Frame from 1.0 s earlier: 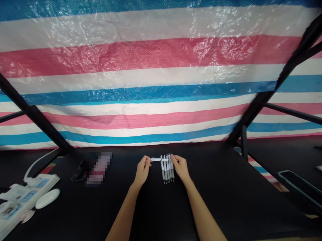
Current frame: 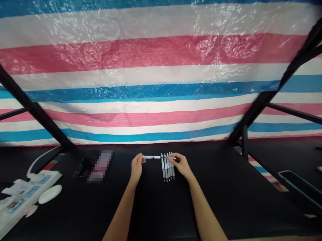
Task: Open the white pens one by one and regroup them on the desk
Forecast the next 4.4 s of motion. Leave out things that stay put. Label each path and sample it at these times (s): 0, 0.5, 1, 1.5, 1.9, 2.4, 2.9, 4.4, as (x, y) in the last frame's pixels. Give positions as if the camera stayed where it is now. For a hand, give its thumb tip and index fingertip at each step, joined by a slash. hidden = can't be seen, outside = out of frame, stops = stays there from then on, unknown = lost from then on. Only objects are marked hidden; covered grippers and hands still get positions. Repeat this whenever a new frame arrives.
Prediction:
left hand: (141, 154)/(144, 160) (140, 154)/(142, 161) (141, 154)/(142, 162) (145, 155)/(146, 163) (146, 156)/(146, 163) (147, 157)/(148, 156) stops
right hand: (169, 159)/(168, 158) (173, 158)/(172, 157) (173, 159)/(172, 157) (166, 161)/(164, 160) (166, 160)/(165, 161) (169, 156)/(169, 166) (166, 159)/(165, 158) (167, 159)/(168, 165)

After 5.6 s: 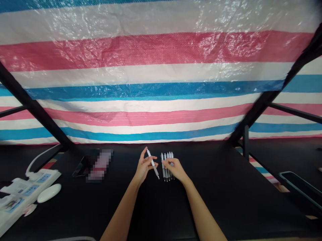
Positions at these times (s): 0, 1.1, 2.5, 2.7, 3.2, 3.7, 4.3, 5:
white pen with grey grip: (152, 163) (153, 168) (152, 168) (153, 168) (152, 169) (144, 166) (143, 168) hidden
white pen with grey grip: (163, 167) (163, 167) (163, 167) (163, 167) (163, 167) (163, 167) (163, 167) (164, 161)
left hand: (152, 156)/(146, 147) (155, 158)/(153, 149) (155, 158)/(153, 150) (155, 158)/(152, 149) (155, 159)/(153, 150) (146, 156)/(142, 149) (145, 159)/(145, 154) (146, 155)/(142, 146)
right hand: (162, 160)/(165, 169) (177, 150)/(176, 159) (164, 161)/(168, 166) (162, 163)/(166, 167) (164, 161)/(166, 166) (163, 162)/(166, 167) (161, 164)/(166, 168) (164, 159)/(166, 165)

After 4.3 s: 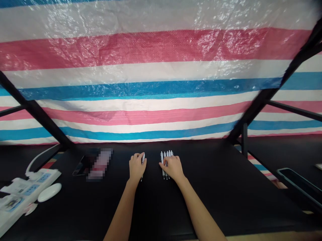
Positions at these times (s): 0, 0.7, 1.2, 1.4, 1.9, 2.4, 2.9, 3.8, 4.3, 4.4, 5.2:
white pen with grey grip: (163, 166) (164, 159) (161, 157) (161, 157) (160, 158) (160, 154) (159, 155) (157, 155) (154, 154) (154, 154) (157, 156)
left hand: (145, 158)/(145, 153) (146, 154)/(141, 144) (152, 156)/(153, 150) (151, 156)/(153, 153) (149, 156)/(150, 160) (148, 155)/(149, 154) (147, 155)/(148, 155) (143, 152)/(147, 157) (138, 151)/(141, 156) (138, 151)/(141, 156) (144, 152)/(146, 159)
right hand: (160, 163)/(165, 166) (163, 157)/(166, 163) (164, 155)/(162, 159) (166, 156)/(165, 161) (167, 157)/(166, 159) (171, 154)/(169, 153) (169, 155)/(167, 154) (170, 154)/(168, 154) (174, 154)/(172, 153) (173, 154)/(171, 153) (167, 156)/(164, 156)

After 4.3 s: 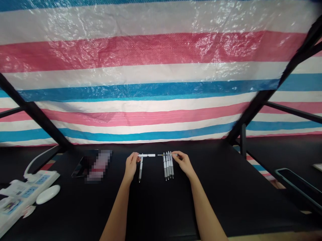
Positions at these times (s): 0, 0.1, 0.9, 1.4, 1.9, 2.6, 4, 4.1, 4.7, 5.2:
left hand: (137, 153)/(140, 157) (137, 152)/(140, 157) (143, 153)/(145, 160) (145, 154)/(146, 161) (145, 155)/(146, 163) (144, 154)/(145, 161) (142, 154)/(144, 161) (142, 154)/(144, 161) (143, 154)/(145, 160) (144, 154)/(146, 160)
right hand: (173, 155)/(171, 154) (173, 155)/(171, 154) (166, 157)/(164, 157) (166, 156)/(164, 157) (167, 154)/(168, 167) (166, 157)/(167, 161) (167, 158)/(166, 154) (167, 157)/(166, 155) (168, 156)/(170, 163) (170, 153)/(173, 164)

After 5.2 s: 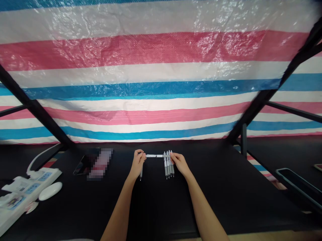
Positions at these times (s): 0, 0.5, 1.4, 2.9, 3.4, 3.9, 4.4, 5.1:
white pen with grey grip: (157, 156) (155, 155) (149, 162) (153, 167) (153, 168) (154, 167) (153, 167) (147, 160)
left hand: (145, 153)/(147, 158) (140, 149)/(144, 155) (143, 146)/(146, 158) (153, 149)/(150, 159) (153, 150)/(149, 160) (153, 149)/(150, 159) (153, 150)/(149, 160) (148, 151)/(148, 148)
right hand: (170, 152)/(174, 163) (167, 154)/(168, 166) (170, 151)/(169, 159) (180, 148)/(177, 153) stops

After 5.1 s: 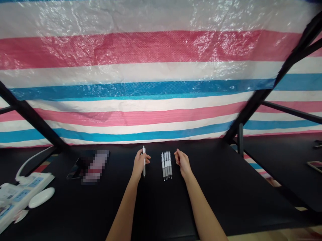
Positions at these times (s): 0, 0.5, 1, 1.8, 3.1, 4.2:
white pen with grey grip: (163, 166) (163, 166) (162, 166) (172, 150) (160, 156) (159, 154)
left hand: (146, 152)/(146, 149) (144, 158)/(144, 152) (144, 157)/(143, 153) (143, 152)/(142, 149) (150, 154)/(151, 156) (146, 152)/(147, 158)
right hand: (177, 148)/(175, 154) (168, 153)/(170, 161) (159, 164)/(164, 167) (172, 150)/(171, 155) (167, 154)/(165, 157) (169, 152)/(167, 153)

